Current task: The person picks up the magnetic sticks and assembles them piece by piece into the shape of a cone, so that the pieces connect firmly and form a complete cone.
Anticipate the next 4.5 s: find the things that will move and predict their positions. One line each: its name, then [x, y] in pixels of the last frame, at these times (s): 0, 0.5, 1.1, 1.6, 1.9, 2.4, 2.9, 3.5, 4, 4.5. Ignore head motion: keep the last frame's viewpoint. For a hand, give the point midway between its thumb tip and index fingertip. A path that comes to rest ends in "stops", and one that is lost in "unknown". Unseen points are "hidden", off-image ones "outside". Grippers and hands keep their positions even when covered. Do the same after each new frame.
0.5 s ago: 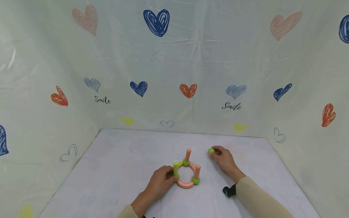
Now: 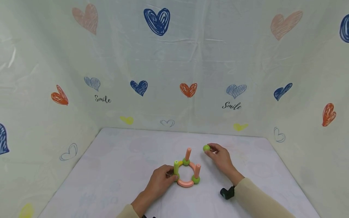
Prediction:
green magnetic ball: [207, 148] [197, 145] [191, 147] [188, 150] [187, 152] [185, 155] stops
left hand: [176, 176] [176, 176] [176, 176] [177, 176] [178, 176] [178, 175] [178, 175] [178, 175] [180, 170] [185, 156]
right hand: [206, 149] [196, 145] [189, 148] [186, 151] [184, 154] [183, 156] [183, 157] [183, 157] [184, 156] [194, 162]

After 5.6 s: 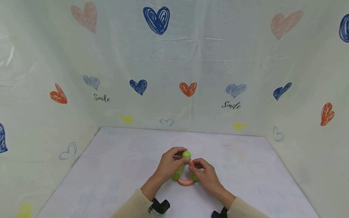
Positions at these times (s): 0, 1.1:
left hand: [187, 156] [177, 176]
right hand: [188, 167] [193, 175]

